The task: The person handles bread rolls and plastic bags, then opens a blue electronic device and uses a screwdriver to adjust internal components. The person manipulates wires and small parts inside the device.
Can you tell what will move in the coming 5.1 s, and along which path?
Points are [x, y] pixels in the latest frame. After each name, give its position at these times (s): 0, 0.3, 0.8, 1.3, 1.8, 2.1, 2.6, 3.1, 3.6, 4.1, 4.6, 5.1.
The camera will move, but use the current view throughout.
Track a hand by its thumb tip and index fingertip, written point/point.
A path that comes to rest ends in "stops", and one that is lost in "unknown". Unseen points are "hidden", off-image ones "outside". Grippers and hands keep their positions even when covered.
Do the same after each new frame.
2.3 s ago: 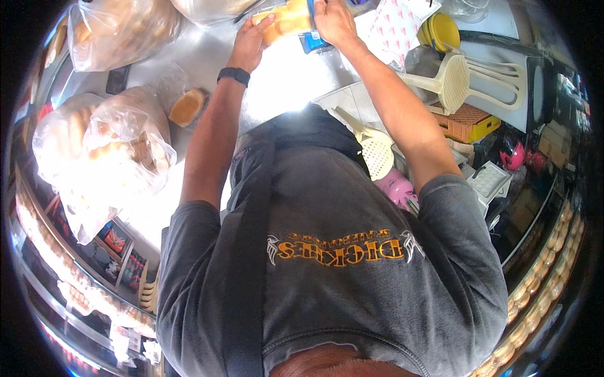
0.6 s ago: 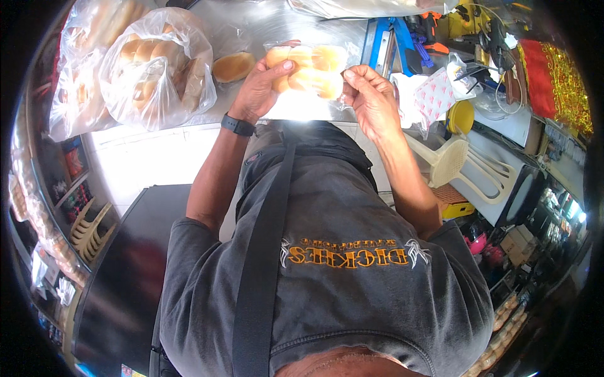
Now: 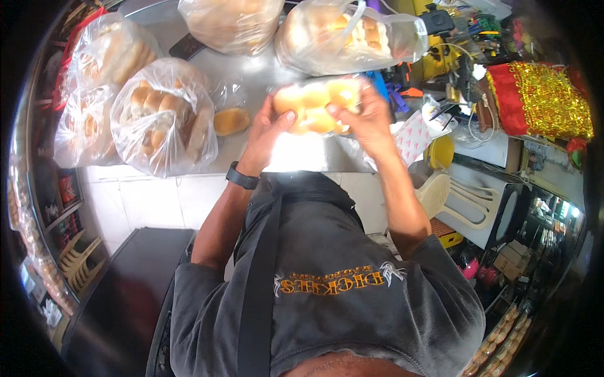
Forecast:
wrapped pack of bread rolls: [316, 105] [385, 23] [364, 43] hidden hidden hidden hidden hidden hidden hidden hidden hidden
block of six bread rolls: hidden hidden hidden [300, 43] [320, 105] [304, 129] [302, 142] stops
large plastic bag of bread rolls: [344, 38] [339, 30] [349, 39] [329, 57] [319, 50] stops
left hand: [299, 113]/[292, 87] [352, 30]/[343, 8] [331, 34]/[324, 20] [292, 26]/[284, 9] [284, 42]/[274, 25] [334, 152]/[338, 147] [391, 159]/[398, 154] [391, 149]/[392, 145] [393, 149]/[396, 145] [394, 151]/[394, 146] [385, 147]/[394, 142] [386, 151]/[392, 146]
right hand: [334, 102]/[343, 78] [399, 28]/[398, 5] [355, 40]/[355, 16] [314, 39]/[315, 11] [334, 110]/[330, 95] [335, 150]/[338, 137] [407, 158]/[409, 155] [404, 150]/[405, 148] [399, 156]/[407, 144] [399, 157]/[406, 146] [398, 155]/[402, 148] [398, 158]/[401, 155]

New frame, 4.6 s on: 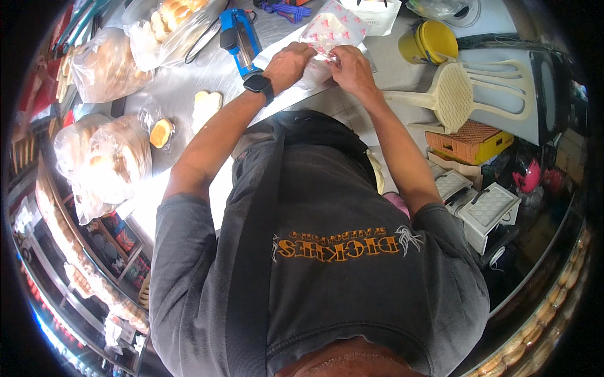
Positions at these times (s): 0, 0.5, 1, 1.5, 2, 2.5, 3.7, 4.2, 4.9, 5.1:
block of six bread rolls: [207, 110] [207, 110] [207, 110] [207, 110] [207, 110] [207, 110] [207, 110] [207, 110] [207, 110] [214, 129]
small clear plastic bag: hidden hidden hidden [312, 68] [246, 70] [201, 76] [181, 106] [180, 66] [223, 113] [230, 124]
pink-printed packet of plastic bags: [332, 31] [334, 33] [329, 37] [328, 36] [322, 44] stops
left hand: [306, 64]/[314, 52] [309, 67]/[313, 58] [309, 75]/[310, 68] [308, 72]/[306, 67] [227, 75]/[221, 69] [197, 112]/[206, 99] [182, 103]/[188, 110] [170, 79]/[165, 82] [211, 121]/[210, 120] [221, 150]/[219, 149]
right hand: [332, 63]/[334, 53] [331, 66]/[333, 60] [320, 77]/[320, 49] [321, 70]/[319, 52] [316, 76]/[320, 51] [206, 66]/[212, 63] [190, 106]/[191, 104] [191, 58]/[203, 55] [238, 105]/[240, 105] [255, 137]/[256, 136]

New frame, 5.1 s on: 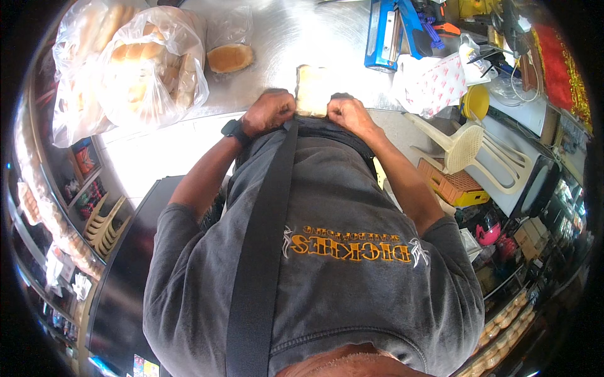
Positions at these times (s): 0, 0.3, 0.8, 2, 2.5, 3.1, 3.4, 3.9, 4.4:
block of six bread rolls: [313, 90] [321, 56] [333, 47] [352, 70] [372, 32] [368, 30] [361, 26] [365, 28] [374, 29]
small clear plastic bag: [313, 89] [322, 55] [342, 47] [353, 71] [373, 35] [368, 32] [351, 29] [353, 26] [361, 28]
blue heat sealer: [391, 34] [391, 34] [391, 34] [391, 34] [391, 34] [393, 34] [377, 22] [391, 27] [392, 31]
left hand: [290, 110]/[290, 108] [292, 65]/[289, 58] [331, 62]/[334, 26] [367, 56]/[365, 43] [380, 30]/[376, 19] [378, 29]/[373, 15] [343, 21]/[338, 11] [343, 18]/[349, 19] [356, 22]/[359, 22]
right hand: [333, 115]/[333, 115] [351, 70]/[352, 72] [384, 32]/[376, 27] [376, 58]/[376, 58] [409, 37]/[409, 39] [402, 28]/[412, 22] [383, 28]/[393, 21] [390, 26]/[402, 22] [401, 19]/[413, 18]

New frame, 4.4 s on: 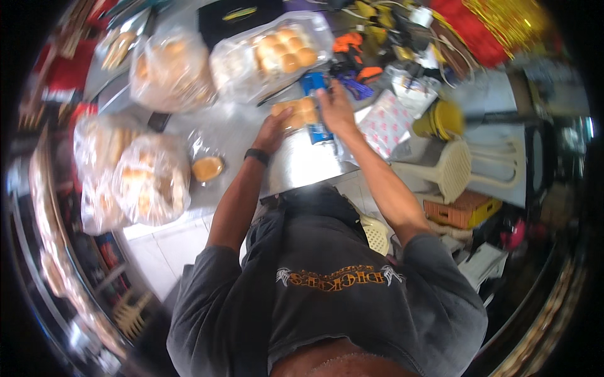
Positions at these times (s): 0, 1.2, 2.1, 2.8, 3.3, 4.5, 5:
block of six bread rolls: [296, 113] [254, 54] hidden hidden hidden hidden hidden
small clear plastic bag: [296, 113] [254, 54] hidden hidden hidden hidden hidden
large plastic bag of bread rolls: [269, 57] [278, 60] [255, 65] [256, 67] [247, 76] [414, 140] [500, 213]
large plastic bag of bread rolls: [172, 71] [172, 71] [172, 71] [172, 71] [154, 77] hidden [469, 196]
left hand: [289, 111]/[295, 109] [201, 69]/[224, 50] [280, 59]/[263, 38] [280, 64]/[278, 47] [200, 29]/[187, 30] unknown
right hand: [319, 92]/[333, 82] [243, 69]/[259, 46] [255, 14]/[261, 2] [264, 42]/[276, 26] [248, 45]/[241, 35] unknown

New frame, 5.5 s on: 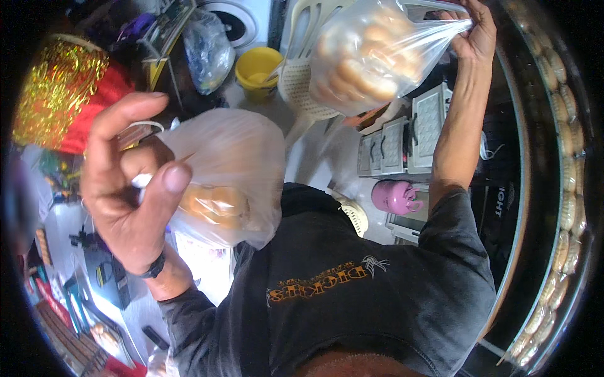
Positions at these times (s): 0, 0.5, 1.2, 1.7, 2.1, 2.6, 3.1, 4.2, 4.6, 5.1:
large plastic bag of bread rolls: [370, 58] [376, 46] outside outside outside outside outside outside outside outside
large plastic bag of bread rolls: [225, 179] [226, 103] outside outside outside outside outside stops
left hand: [185, 160]/[147, 94] [246, 41]/[236, 20] outside outside outside outside outside outside outside outside
right hand: outside/[471, 3] outside/[432, 3] [436, 13]/[442, 27] [415, 0]/[418, 10] outside/[391, 2] outside outside outside outside outside

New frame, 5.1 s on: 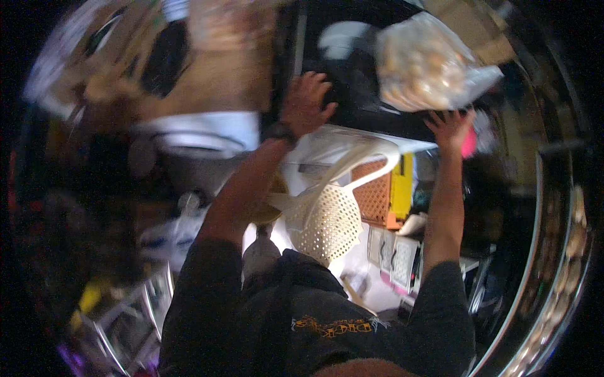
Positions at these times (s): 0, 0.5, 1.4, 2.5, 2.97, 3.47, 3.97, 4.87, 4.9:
left hand: [333, 106]/[328, 84] [302, 269]/[288, 258] [296, 348]/[293, 344] outside outside outside outside outside outside
right hand: [474, 111]/[451, 104] [411, 199]/[400, 193] [255, 335]/[247, 327] outside outside outside unknown

